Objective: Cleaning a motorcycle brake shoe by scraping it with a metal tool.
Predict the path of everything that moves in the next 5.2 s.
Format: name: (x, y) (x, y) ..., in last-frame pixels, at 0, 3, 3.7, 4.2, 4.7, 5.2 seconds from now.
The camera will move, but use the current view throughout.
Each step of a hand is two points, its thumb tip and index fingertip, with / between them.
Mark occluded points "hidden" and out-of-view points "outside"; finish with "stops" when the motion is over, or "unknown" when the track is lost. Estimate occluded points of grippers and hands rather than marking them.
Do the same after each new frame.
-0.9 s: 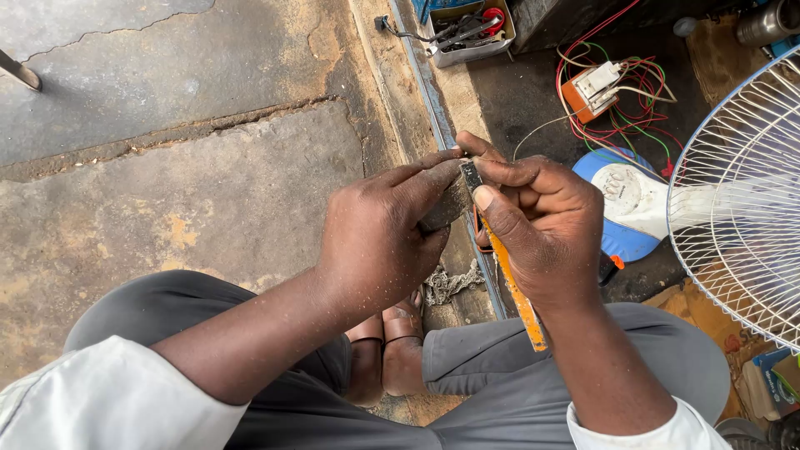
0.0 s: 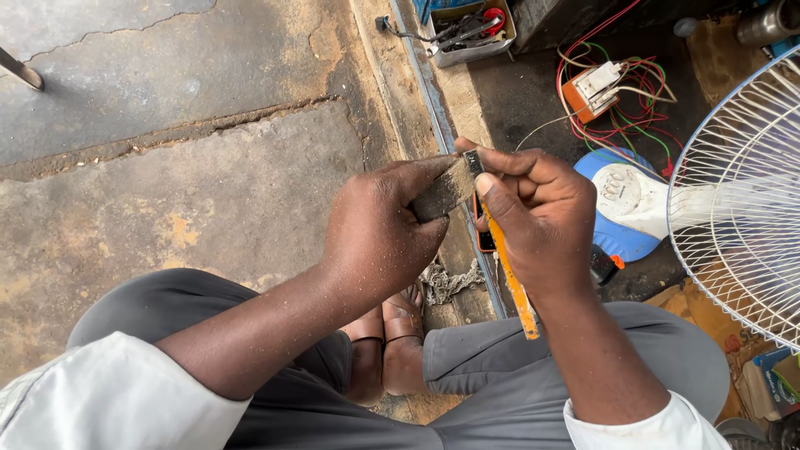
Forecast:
curved metal brake shoe: (435, 196) (385, 169) (410, 234) (444, 257) (414, 251) (420, 270)
orange hacksaw blade: (500, 246) hidden hidden (503, 240) (524, 214) (520, 300)
left hand: (438, 223)/(451, 160) (394, 200)/(387, 183) (416, 262)/(407, 234) (450, 281)/(454, 241) (455, 272)/(448, 261) (430, 241)/(425, 280)

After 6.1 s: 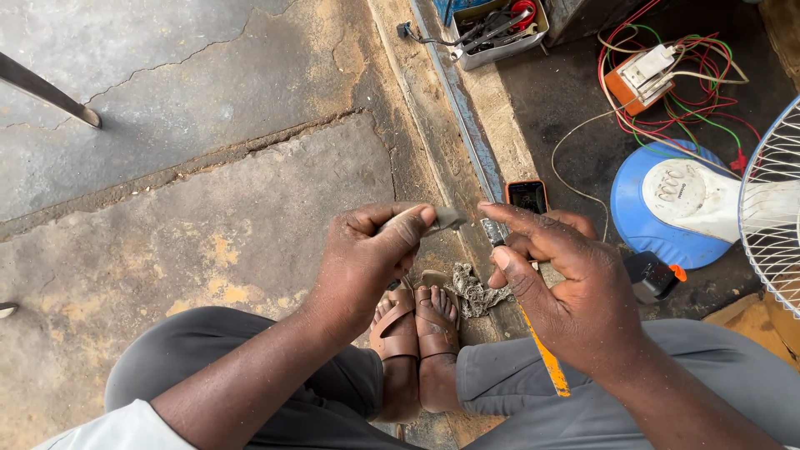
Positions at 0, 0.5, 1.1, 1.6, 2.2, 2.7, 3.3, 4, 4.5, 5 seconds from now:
curved metal brake shoe: (422, 226) (421, 243) (454, 255) (463, 296) (456, 286) (428, 263) (428, 259) (432, 268) (429, 253) (445, 263)
orange hacksaw blade: (524, 310) (521, 312) (517, 294) (496, 268) (502, 272) (543, 284) (535, 285) (531, 284) (519, 309) (474, 256)
left hand: (421, 213)/(431, 240) (426, 227)/(431, 252) (449, 269)/(469, 223) (468, 322)/(481, 224) (480, 299)/(480, 255) (429, 228)/(435, 265) (457, 256)/(467, 252) (459, 282)/(472, 228) (449, 239)/(456, 213) (466, 286)/(455, 190)
right hand: (497, 259)/(487, 206) (494, 263)/(483, 209) (499, 256)/(496, 199) (507, 278)/(496, 235) (509, 282)/(504, 240) (505, 270)/(496, 240) (487, 265)/(487, 233) (496, 257)/(492, 230) (494, 259)/(493, 229) (482, 267)/(483, 250)

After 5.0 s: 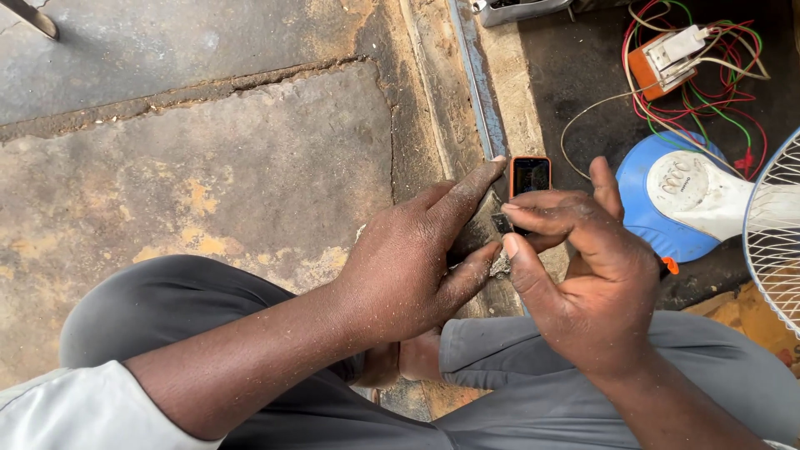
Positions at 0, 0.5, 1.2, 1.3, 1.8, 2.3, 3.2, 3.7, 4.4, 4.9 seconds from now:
curved metal brake shoe: (472, 233) (464, 231) (454, 233) (452, 232) (442, 223) (445, 221) (444, 219) (441, 215) (439, 217) (441, 225)
orange hacksaw blade: (505, 228) (525, 293) (523, 277) (520, 278) (483, 227) (507, 277) (515, 281) (517, 287) (515, 290) (512, 278)
left hand: (493, 260)/(493, 153) (479, 254)/(480, 161) (464, 258)/(466, 207) (461, 254)/(465, 201) (456, 243)/(456, 191) (453, 245)/(457, 185) (449, 239)/(456, 182) (448, 240)/(452, 175) (449, 243)/(454, 181) (453, 250)/(457, 191)
right hand: (511, 241)/(517, 222) (508, 233)/(506, 210) (494, 226)/(488, 190) (488, 229)/(482, 191) (485, 237)/(487, 202) (485, 236)/(490, 192) (491, 242)/(488, 212) (494, 242)/(491, 222) (494, 241)/(489, 211) (493, 234)/(492, 206)

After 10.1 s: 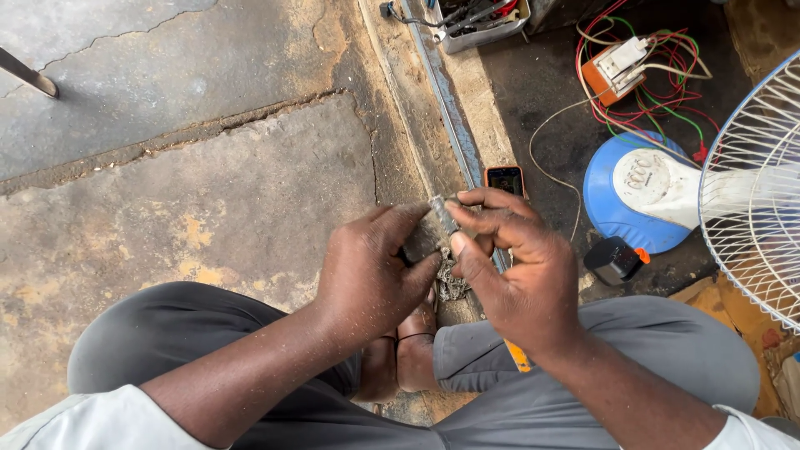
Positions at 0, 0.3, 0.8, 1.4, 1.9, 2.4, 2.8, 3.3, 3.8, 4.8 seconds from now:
orange hacksaw blade: (480, 285) (482, 280) (477, 284) (459, 301) (479, 276) (477, 286) (475, 282) (475, 286) (471, 293) (472, 280)
right hand: (459, 243)/(452, 215) (459, 243)/(453, 216) (454, 245)/(448, 217) (436, 261)/(429, 231) (454, 240)/(450, 210) (457, 241)/(454, 212) (454, 244)/(450, 214) (452, 248)/(447, 221) (453, 250)/(447, 219) (454, 239)/(448, 211)

